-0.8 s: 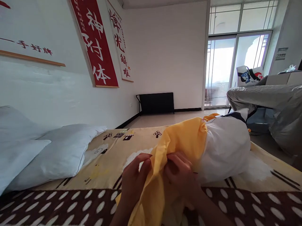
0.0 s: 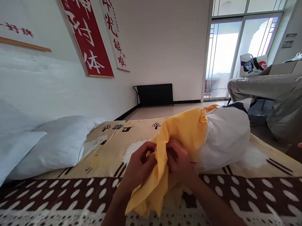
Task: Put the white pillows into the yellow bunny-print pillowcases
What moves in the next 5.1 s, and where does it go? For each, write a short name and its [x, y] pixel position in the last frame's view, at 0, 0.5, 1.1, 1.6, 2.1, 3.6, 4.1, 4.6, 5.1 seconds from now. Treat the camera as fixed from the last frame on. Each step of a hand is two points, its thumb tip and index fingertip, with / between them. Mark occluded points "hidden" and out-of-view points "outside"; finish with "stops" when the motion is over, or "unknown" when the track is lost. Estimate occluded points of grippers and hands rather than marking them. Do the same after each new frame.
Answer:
yellow bunny-print pillowcase: [170, 151] [168, 151] [170, 151] [168, 154] [170, 155] [170, 153] [164, 155] [141, 171] [140, 186]
white pillow with a dark patch: [223, 136] [223, 136] [223, 136] [223, 136] [223, 136] [223, 136] [226, 138] [226, 143] [236, 174]
left hand: [161, 155]/[160, 152] [147, 146]/[145, 146] [153, 155]/[155, 155] [140, 154]/[137, 155] [157, 170]/[157, 174] [154, 162]/[158, 156] [139, 159]/[133, 166] unknown
right hand: [167, 152]/[164, 153] [167, 155]/[163, 155] [167, 155]/[164, 154] [168, 156]/[167, 155] [171, 151]/[170, 153] [164, 155]/[163, 156] [169, 150]/[161, 143] [156, 151]/[146, 140] [95, 155]/[114, 158]

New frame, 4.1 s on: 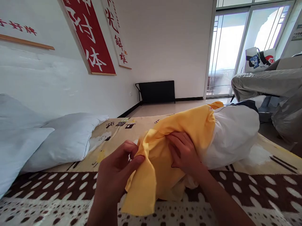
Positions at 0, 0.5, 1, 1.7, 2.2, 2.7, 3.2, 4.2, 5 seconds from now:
yellow bunny-print pillowcase: [168, 151] [145, 165] [144, 178] [146, 180] [147, 173] [143, 173] [143, 188] [146, 185] [150, 172]
white pillow with a dark patch: [229, 135] [228, 143] [236, 187] [243, 189] stops
right hand: [172, 146]/[164, 139] [160, 146]/[149, 135] [101, 149]/[119, 152] [106, 163]/[116, 157] [109, 143]/[117, 143] [110, 135]/[126, 143] [85, 167]/[72, 153] [108, 157]/[92, 161] [105, 135]/[103, 134]

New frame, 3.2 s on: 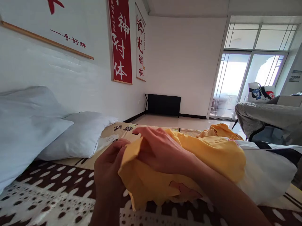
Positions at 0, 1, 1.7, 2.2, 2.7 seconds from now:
yellow bunny-print pillowcase: [179, 176] [181, 175] [182, 167] [185, 153] [185, 150]
white pillow with a dark patch: [259, 173] [259, 173] [259, 173] [259, 169] [251, 171]
left hand: [129, 145]/[128, 152] [133, 149]/[134, 151] [136, 144]/[141, 152] [165, 147]/[158, 148] [165, 147]/[160, 147]
right hand: [142, 152]/[135, 140] [152, 149]/[142, 150] [152, 133]/[151, 132] [159, 112]/[167, 117] [161, 106]/[175, 108]

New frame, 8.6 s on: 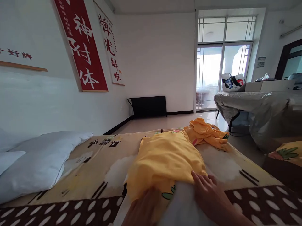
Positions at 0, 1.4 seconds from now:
yellow bunny-print pillowcase: [166, 160] [166, 188]
white pillow with a dark patch: [177, 204] outside
right hand: [202, 187]/[192, 172] [253, 223]/outside

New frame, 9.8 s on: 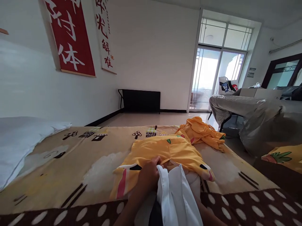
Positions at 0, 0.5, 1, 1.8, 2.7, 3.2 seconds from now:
yellow bunny-print pillowcase: [165, 156] [162, 153] [162, 153] [159, 149] [170, 146] hidden
white pillow with a dark patch: hidden [168, 201] [171, 194] [172, 174] [169, 180] hidden
left hand: [161, 166]/[161, 168] [164, 166]/[157, 174] [164, 176]/[158, 172] [149, 172]/[151, 171] [149, 170]/[154, 172] unknown

